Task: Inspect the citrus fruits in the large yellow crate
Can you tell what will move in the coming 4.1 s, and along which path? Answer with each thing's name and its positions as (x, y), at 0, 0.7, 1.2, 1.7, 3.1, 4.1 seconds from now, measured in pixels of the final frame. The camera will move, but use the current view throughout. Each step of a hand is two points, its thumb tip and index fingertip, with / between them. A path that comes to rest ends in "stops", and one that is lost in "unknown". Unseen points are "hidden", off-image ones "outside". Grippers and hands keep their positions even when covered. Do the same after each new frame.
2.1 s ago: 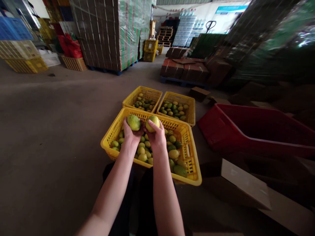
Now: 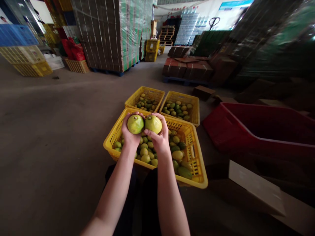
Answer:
large yellow-green citrus fruit: (135, 124) (139, 119) (144, 126) (140, 127) (159, 126) (164, 126)
smooth yellowish citrus fruit: (154, 125) (157, 119) (156, 120) (148, 118) (143, 124) (150, 125)
left hand: (129, 112)/(134, 114) (132, 116)/(139, 112) (139, 120)/(144, 115) (134, 116)/(137, 119) (137, 121)/(141, 118) (145, 117)/(150, 121)
right hand: (144, 131)/(153, 116) (163, 116)/(160, 115) (154, 119)/(152, 116) (129, 136)/(138, 118) (164, 119)/(159, 120) (171, 118)/(162, 123)

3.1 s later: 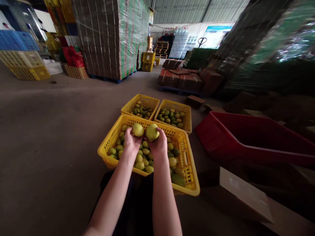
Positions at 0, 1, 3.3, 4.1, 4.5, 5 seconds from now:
large yellow-green citrus fruit: (152, 132) (157, 132) (158, 133) (161, 141) (153, 134) (160, 137)
smooth yellowish citrus fruit: (138, 130) (144, 131) (145, 131) (143, 138) (140, 131) (141, 133)
left hand: (132, 127)/(136, 124) (139, 123)/(144, 127) (139, 120)/(144, 123) (136, 121)/(140, 133) (133, 124)/(136, 125) (137, 127)/(140, 125)
right hand: (157, 125)/(152, 126) (164, 125)/(155, 130) (168, 125)/(158, 125) (172, 133)/(160, 134) (158, 125)/(159, 128) (168, 129)/(162, 131)

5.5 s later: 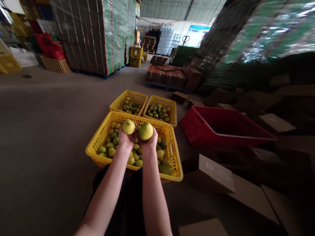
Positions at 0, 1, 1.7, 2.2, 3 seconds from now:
large yellow-green citrus fruit: (146, 131) (144, 128) (145, 130) (147, 131) (148, 125)

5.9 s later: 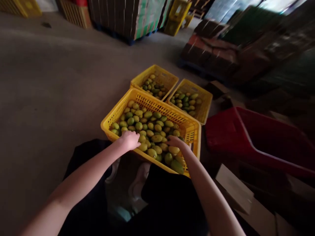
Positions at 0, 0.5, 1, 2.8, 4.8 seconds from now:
small ridged green citrus fruit: hidden hidden hidden (142, 107) (149, 106)
large bumpy green citrus fruit: hidden hidden (172, 108) (192, 92) hidden
left hand: (140, 143)/(136, 139) (149, 138)/(148, 135) (159, 114)/(157, 113) (138, 99)/(142, 96) (144, 97)/(147, 99)
right hand: (166, 142)/(165, 140) (157, 122)/(163, 122) (168, 110)/(174, 107) (175, 101)/(203, 86) unknown

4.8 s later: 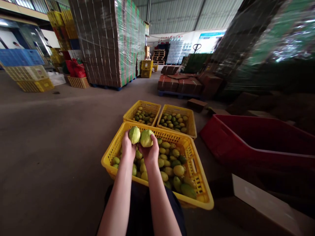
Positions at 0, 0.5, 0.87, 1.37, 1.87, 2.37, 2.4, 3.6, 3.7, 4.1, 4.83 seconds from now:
large bumpy green citrus fruit: hidden (145, 139) (148, 139) (151, 139) (152, 141) (152, 143) (152, 143) (151, 139) (151, 140) (151, 139) (147, 141)
left hand: (129, 129)/(131, 130) (129, 128)/(131, 130) (134, 129)/(137, 130) (131, 127)/(136, 130) (129, 127)/(135, 129) (134, 128)/(136, 129) (134, 128)/(136, 128) (142, 130)/(138, 131) (137, 129)/(136, 131) (131, 132)/(133, 131) (125, 131)/(131, 133)

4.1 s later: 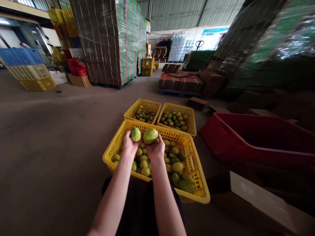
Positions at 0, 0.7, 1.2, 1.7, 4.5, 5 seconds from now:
small ridged green citrus fruit: (135, 134) (130, 136) (130, 137) (130, 138) hidden (137, 130)
left hand: (131, 129)/(133, 129) (125, 128)/(131, 130) stops
right hand: (158, 132)/(153, 131) (139, 142)/(146, 129) (140, 144)/(146, 129) (139, 148)/(147, 131) unknown

